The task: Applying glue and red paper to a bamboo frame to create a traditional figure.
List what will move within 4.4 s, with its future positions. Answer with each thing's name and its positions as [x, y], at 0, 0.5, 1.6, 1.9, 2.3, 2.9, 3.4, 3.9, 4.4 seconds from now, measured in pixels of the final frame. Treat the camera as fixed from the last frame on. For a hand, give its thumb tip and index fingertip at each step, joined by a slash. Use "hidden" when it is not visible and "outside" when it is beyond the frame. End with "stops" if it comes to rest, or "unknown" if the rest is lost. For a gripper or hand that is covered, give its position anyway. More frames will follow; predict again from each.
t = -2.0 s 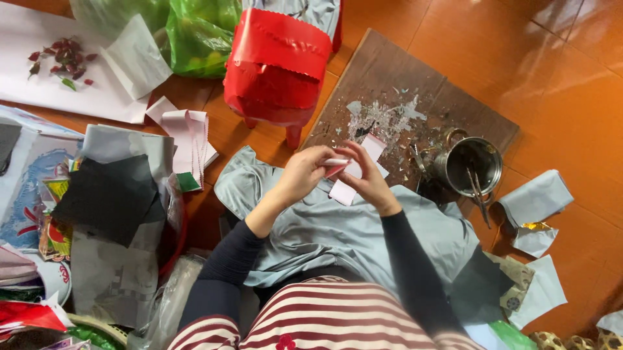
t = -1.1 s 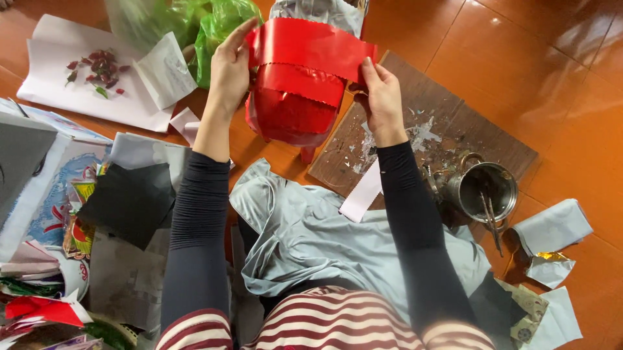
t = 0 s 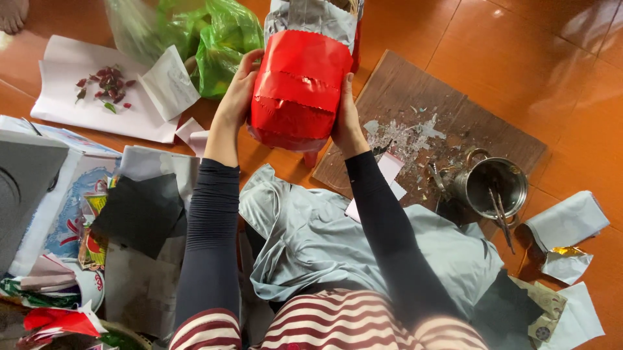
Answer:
black paper sheet: [504, 311] [504, 311] [504, 311] [504, 311] [495, 310] [541, 337] [541, 337] [541, 337] [533, 331]
left hand: [261, 70]/[265, 50] [244, 61]/[243, 41] [313, 185]/[314, 180] [368, 212]/[372, 208] [370, 210]/[373, 206] [375, 242]/[376, 244] [402, 331]/[404, 331] [406, 329]/[412, 324] [403, 324]/[410, 322]
right hand: [351, 77]/[324, 71] [356, 76]/[349, 58] [555, 285]/[549, 266] [521, 308]/[523, 307] [552, 343]/outside [473, 319]/[465, 313] [480, 331]/[480, 320] [483, 311]/[504, 316] [505, 334]/[522, 336]

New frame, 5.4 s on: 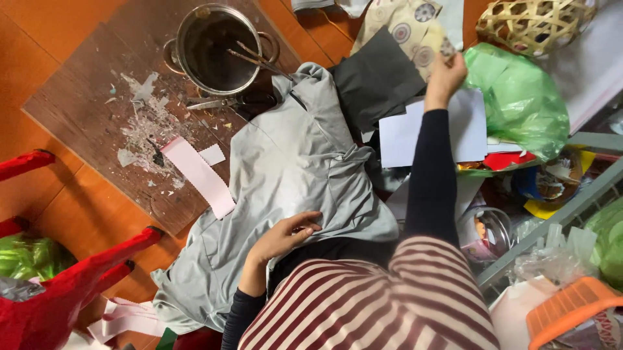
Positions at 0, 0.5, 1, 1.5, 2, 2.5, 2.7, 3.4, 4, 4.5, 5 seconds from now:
beige patterned paper with circles: [426, 44] [429, 47] [277, 175] [252, 174] [237, 176] [232, 185] [228, 183] [211, 218] [163, 233] [137, 226] [150, 213]
thin grey paper sheet: hidden hidden hidden hidden [347, 79] [392, 54] stops
black-handled scissors: [230, 102] [230, 102] [230, 102] [230, 102] [230, 102] [230, 102] [230, 102] [230, 102] [233, 102] [252, 180] [227, 223]
left hand: [312, 230]/[319, 214] [313, 232]/[320, 213] [263, 194]/[253, 171] [237, 191]/[234, 181] [226, 195]/[224, 187] [229, 204]/[219, 197] [226, 210]/[210, 199] [224, 232]/[220, 224] [189, 242]/[179, 235] [171, 233]/[165, 229] [183, 224]/[182, 220]
right hand: [437, 51]/[442, 49] [462, 40]/[464, 30] [289, 142]/[282, 138] [283, 152]/[274, 128] [363, 82]/[375, 49] [327, 88]/[325, 77] [255, 161]/[246, 156] [234, 136]/[234, 134] [263, 109]/[239, 91] [254, 178]/[240, 166] [250, 239]/[224, 210]

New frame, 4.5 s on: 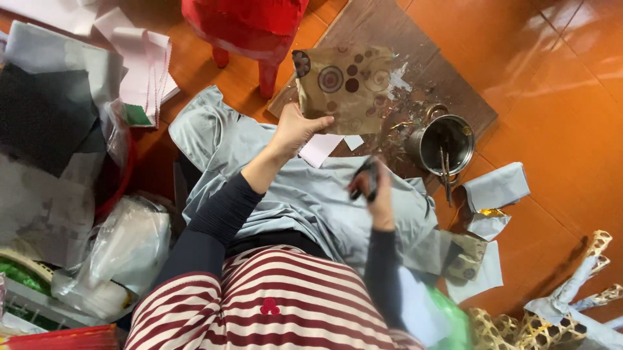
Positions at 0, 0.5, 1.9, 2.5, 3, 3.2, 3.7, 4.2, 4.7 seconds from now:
beige patterned paper with circles: [343, 89] [354, 102] [357, 133] [352, 135] [327, 132] [331, 141] [327, 156] [315, 163] [312, 164]
black-handled scissors: [366, 181] [338, 170] [350, 166] [357, 157] [489, 228] [461, 229] [467, 215] stops
wooden glue brush: [445, 175] [445, 175] [445, 175] [445, 175] [445, 175] [445, 175] [466, 176] [471, 176] [478, 173]
left hand: [331, 119]/[330, 111] [339, 129]/[339, 126] [341, 159]/[347, 137] [345, 163]/[349, 143] [317, 141]/[324, 143] [323, 143]/[330, 140] [323, 149]/[331, 146] [320, 146]/[322, 146] [318, 147]/[323, 139]
right hand: [360, 177]/[369, 163] [315, 189]/[337, 158] [338, 181]/[351, 153] [341, 170]/[356, 151] [467, 221]/[503, 232] [456, 239]/[468, 235] [481, 188]/[478, 186] [476, 185]/[481, 182] [474, 189]/[479, 180]

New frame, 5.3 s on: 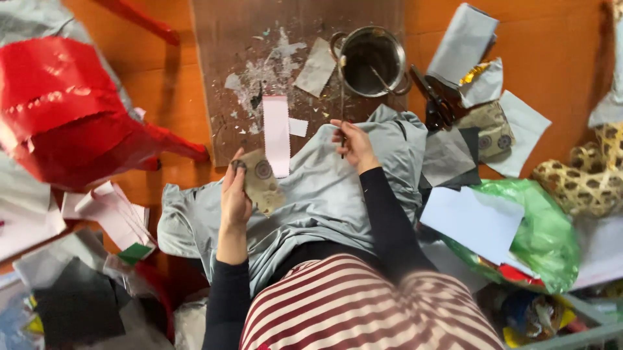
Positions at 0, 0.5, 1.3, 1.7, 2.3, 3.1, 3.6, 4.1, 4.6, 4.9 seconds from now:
beige patterned paper with circles: [260, 181] [245, 167] [228, 155] [222, 146] [222, 151] [240, 162] [268, 204] [50, 117] outside outside
wooden glue brush: [343, 115] [287, 165] [280, 177] [285, 176] [298, 156] [362, 63] [381, 87] stops
left hand: [241, 167]/[243, 151] [228, 154]/[230, 135] [201, 150]/[212, 129] [212, 150]/[229, 138] [211, 155]/[230, 137] [224, 162]/[242, 145] [264, 173]/[291, 180] [90, 171]/[95, 110] outside outside
right hand: [345, 122]/[334, 122] [305, 181]/[295, 168] [303, 200]/[290, 187] [305, 197]/[295, 184] [311, 178]/[304, 170] [373, 99]/[374, 90] [273, 183]/[253, 178] [95, 61]/[82, 67] outside outside

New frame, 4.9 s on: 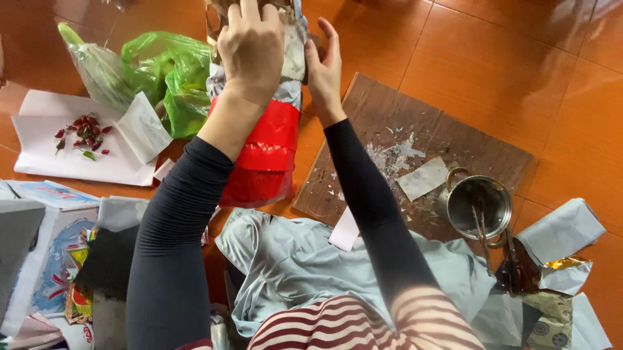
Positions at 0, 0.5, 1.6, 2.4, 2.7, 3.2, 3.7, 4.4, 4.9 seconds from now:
beige patterned paper with circles: [290, 51] [290, 48] [333, 81] hidden hidden hidden hidden hidden hidden
beige patterned paper offcut: [422, 179] [422, 179] [452, 193] [400, 254] [385, 255] [390, 265] [382, 243] [374, 232] [364, 223]
wooden glue brush: [482, 233] [482, 233] [482, 233] [482, 233] [508, 222] [465, 230] [417, 213] [398, 251] [387, 241]
left hand: [276, 14]/[266, 19] [269, 23]/outside [293, 105]/[295, 99] [368, 236]/[371, 231] [366, 236]/[363, 234] [362, 227]/[372, 221] [364, 227]/[366, 197] [358, 231]/[354, 193] [347, 211]/[344, 191]
right hand: [308, 41]/[317, 18] [301, 55]/[312, 33] [403, 201]/[415, 191] [468, 232]/[473, 225] [508, 243]/[515, 237] [458, 242]/[455, 237] [431, 257]/[425, 239] [417, 278]/[412, 261] [405, 276]/[403, 261]

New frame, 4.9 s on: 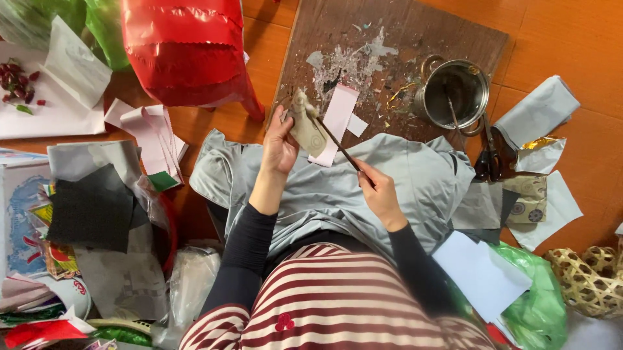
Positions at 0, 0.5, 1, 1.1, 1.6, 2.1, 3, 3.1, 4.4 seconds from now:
red paper-covered bamboo animal figure: [185, 49] [185, 49] [185, 49] [185, 49] [185, 49] [185, 49] [185, 49] [185, 49] [260, 19]
beige patterned paper offcut: [308, 126] [319, 125] [338, 138] [334, 141] [324, 123] [307, 112] [343, 147] [348, 155] hidden
wooden glue brush: [336, 142] [373, 110] [373, 83] [366, 84] [353, 100] [337, 157] [452, 119] stops
left hand: [291, 121]/[286, 101] [309, 131]/[292, 93] [311, 141]/[324, 140] [317, 146]/[329, 142] [304, 121]/[317, 115] [286, 112]/[303, 98] [319, 135]/[343, 134] [326, 140]/[351, 139] [269, 98]/[255, 86]
right hand: [359, 174]/[354, 160] [371, 153]/[366, 143] [356, 136]/[356, 138] [354, 138]/[355, 139] [366, 142]/[366, 129] [368, 179]/[364, 170] [390, 149]/[414, 101] [361, 155]/[376, 102] [395, 143]/[395, 140]

